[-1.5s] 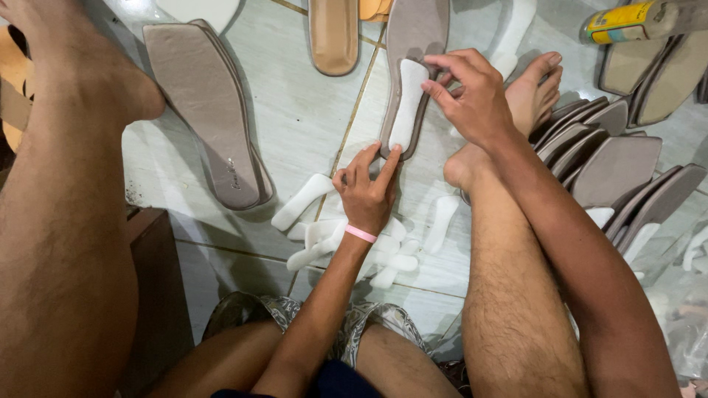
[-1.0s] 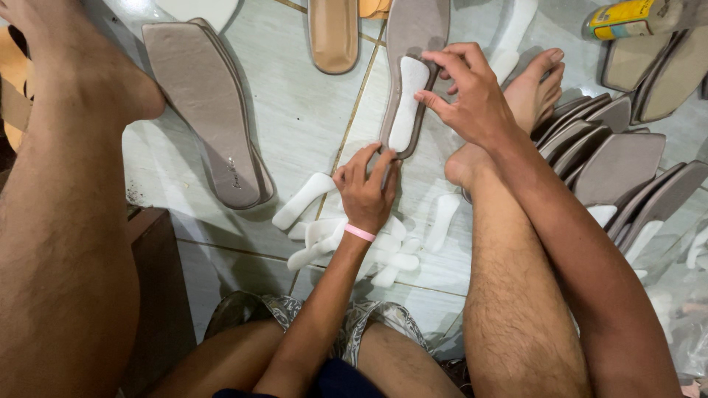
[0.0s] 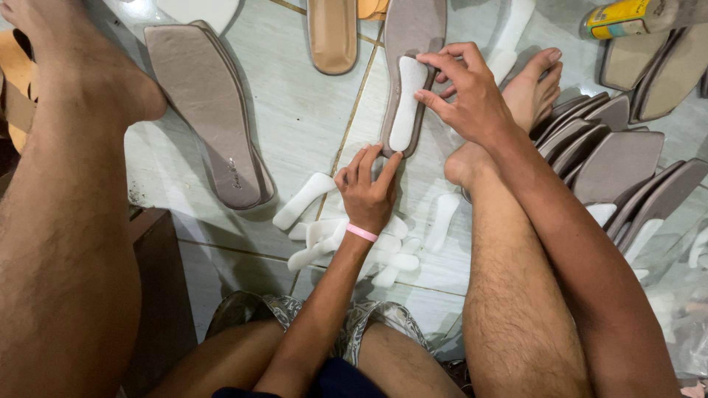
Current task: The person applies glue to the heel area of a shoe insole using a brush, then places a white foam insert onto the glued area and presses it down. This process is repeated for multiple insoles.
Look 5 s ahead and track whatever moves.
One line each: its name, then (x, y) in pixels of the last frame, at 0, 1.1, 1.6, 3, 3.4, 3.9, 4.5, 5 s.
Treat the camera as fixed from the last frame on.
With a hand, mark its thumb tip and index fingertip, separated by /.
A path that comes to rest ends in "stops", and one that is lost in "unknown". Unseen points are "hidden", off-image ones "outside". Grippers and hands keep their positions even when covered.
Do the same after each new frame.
left hand: (388, 169)/(399, 154) (394, 164)/(377, 146) (392, 166)/(394, 146) (393, 166)/(393, 145) (396, 165)/(390, 141) (395, 171)/(408, 142) (410, 150)/(375, 121) (405, 148)/(378, 122)
right hand: (419, 97)/(420, 59) (417, 98)/(417, 59) (416, 98)/(416, 62) (417, 110)/(411, 72) (447, 100)/(421, 86) (454, 99)/(422, 79) (423, 123)/(440, 49) (420, 123)/(424, 66)

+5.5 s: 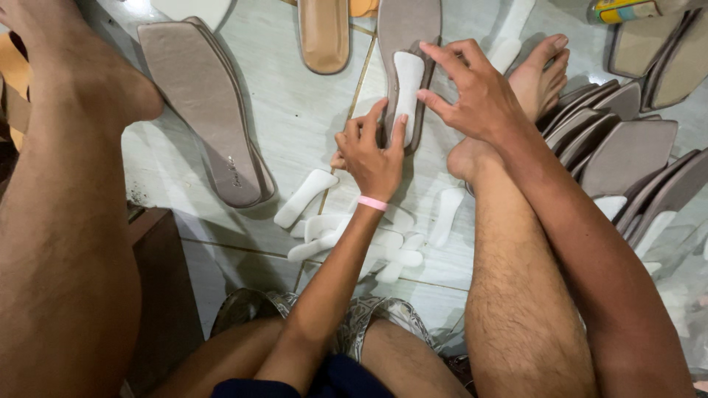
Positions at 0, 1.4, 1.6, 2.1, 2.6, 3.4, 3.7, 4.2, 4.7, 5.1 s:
taupe insole: (408, 54) (408, 71) (409, 71) (409, 73) (411, 71) stops
white foam insert: (406, 98) (411, 113) (412, 112) (411, 113) (413, 111) (415, 112) stops
left hand: (405, 123)/(387, 104) (406, 146)/(398, 116) (410, 145)/(411, 118) (408, 145)/(404, 87) (409, 148)/(402, 70) (413, 150)/(406, 70) (414, 151)/(407, 70) (407, 154)/(410, 72) (411, 159)/(411, 70) (412, 158)/(408, 69)
right hand: (420, 99)/(423, 48) (416, 122)/(411, 82) (418, 119)/(410, 81) (419, 121)/(412, 74) (423, 115)/(424, 77) (426, 134)/(425, 79) (424, 135)/(426, 77) (426, 146)/(429, 78) (428, 154)/(434, 75) (424, 154)/(434, 74)

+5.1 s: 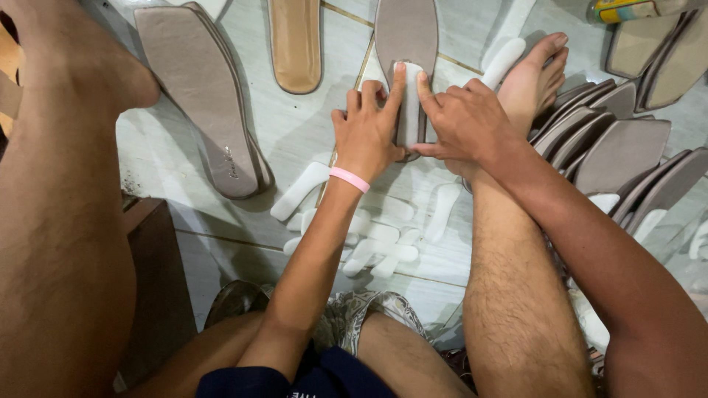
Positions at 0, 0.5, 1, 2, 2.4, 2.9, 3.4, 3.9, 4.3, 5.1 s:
taupe insole: (407, 65) (407, 64) (407, 68) (413, 74) (416, 78) (511, 47) (666, 158) stops
white foam insert: (412, 107) (411, 108) (408, 106) (411, 115) (413, 119) (512, 102) (667, 193) stops
taupe insole: (200, 99) (200, 99) (200, 99) (200, 99) (200, 99) (200, 99) (208, 92) (213, 73) (382, 72) (386, 69)
left hand: (403, 156)/(400, 67) (406, 156)/(398, 64) (392, 125)/(371, 80) (408, 114)/(395, 87) (415, 115)/(395, 94) (414, 124)/(402, 88) (259, 103)/(169, 91) (261, 92)/(171, 75) (412, 113)/(349, 69) (405, 111)/(366, 74)
right hand: (416, 153)/(426, 73) (420, 152)/(427, 75) (448, 88)/(439, 65) (432, 92)/(426, 94) (436, 89)/(430, 82) (502, 74)/(521, 33) (643, 157)/(680, 141) (584, 32)/(567, 22) outside outside

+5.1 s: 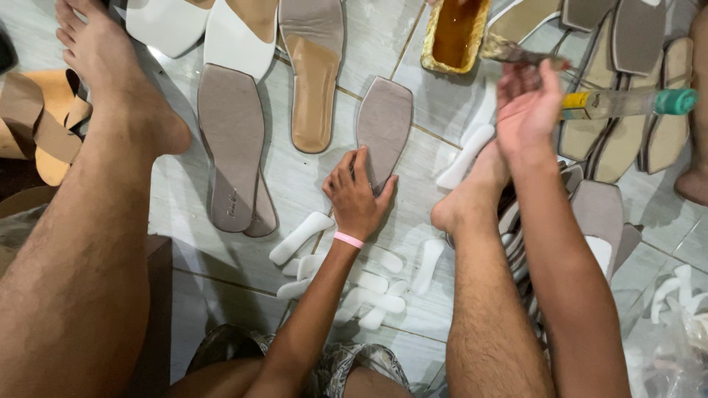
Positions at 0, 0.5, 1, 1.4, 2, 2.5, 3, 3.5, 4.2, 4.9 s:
taupe insole: (379, 146) (382, 147) (384, 143) (391, 137) stops
red-tipped glue brush: (525, 56) (564, 23) (501, 23) (477, 38) (509, 33) (526, 38) (571, 56) (420, 148) (399, 196) (398, 188)
left hand: (394, 180)/(363, 148) (384, 209)/(364, 154) (366, 226)/(367, 161) (372, 231)/(374, 158) (377, 231)/(376, 157) (378, 229)/(376, 157) stops
right hand: (548, 61)/(530, 59) (606, 14)/(581, 10) (534, 15)/(539, 1) (473, 41)/(479, 30) (528, 30)/(525, 21) (547, 40)/(548, 42) (615, 81)/(603, 74) (422, 153)/(423, 137) (406, 204)/(397, 186) (401, 193)/(397, 178)

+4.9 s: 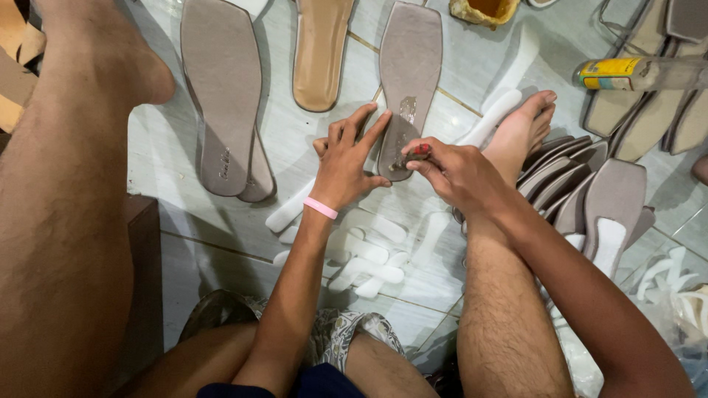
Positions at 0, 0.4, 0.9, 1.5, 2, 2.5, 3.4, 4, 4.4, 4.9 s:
taupe insole: (225, 95) (225, 95) (225, 95) (225, 95) (225, 95) (225, 95) (222, 113) stops
taupe insole: (257, 158) (257, 158) (257, 158) (257, 158) (257, 158) (257, 158) (257, 158) (257, 158) (335, 125) (348, 120)
red-tipped glue brush: (413, 156) (433, 112) (437, 148) (470, 154) (464, 143) (456, 130) (495, 101) stops
left hand: (387, 194)/(389, 114) (387, 196)/(388, 114) (391, 199)/(383, 122) (401, 198)/(374, 136) (394, 189)/(384, 155) (391, 180)/(379, 149) (267, 128)/(205, 116) (306, 146)/(219, 126) (355, 176)/(286, 135) (364, 179)/(296, 130)
right hand: (414, 161)/(411, 143) (427, 121)/(428, 100) (431, 164)/(436, 145) (471, 163)/(476, 148) (468, 155)/(470, 137) (463, 143)/(460, 127) (494, 110)/(500, 93) stops

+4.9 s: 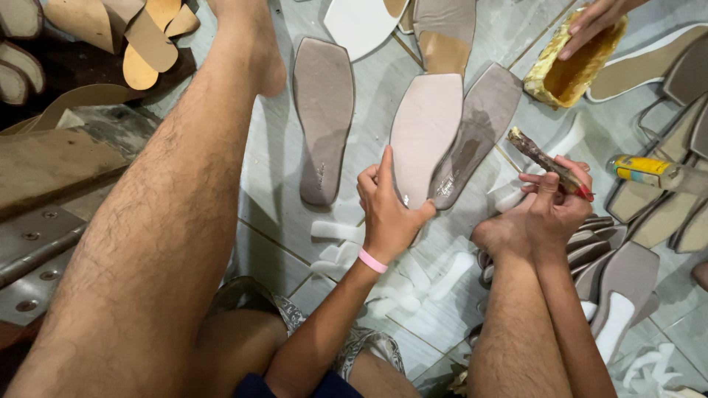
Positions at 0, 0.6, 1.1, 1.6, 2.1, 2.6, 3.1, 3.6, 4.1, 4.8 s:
taupe insole: (423, 151) (417, 130) (395, 118) stops
red-tipped glue brush: (550, 164) (550, 163) (505, 171) (477, 177) (470, 211) (483, 186) (481, 175) (488, 156) (490, 160) (487, 150)
left hand: (428, 204)/(383, 147) (416, 183)/(381, 135) (436, 212)/(427, 181) stops
right hand: (550, 171)/(560, 158) (552, 173)/(561, 161) (503, 180)/(510, 166) (484, 197)/(477, 179) (475, 227)/(469, 203) (474, 203)/(474, 188) (478, 181)/(487, 172) (490, 168)/(488, 154) (494, 165)/(487, 155) (498, 165)/(488, 150)

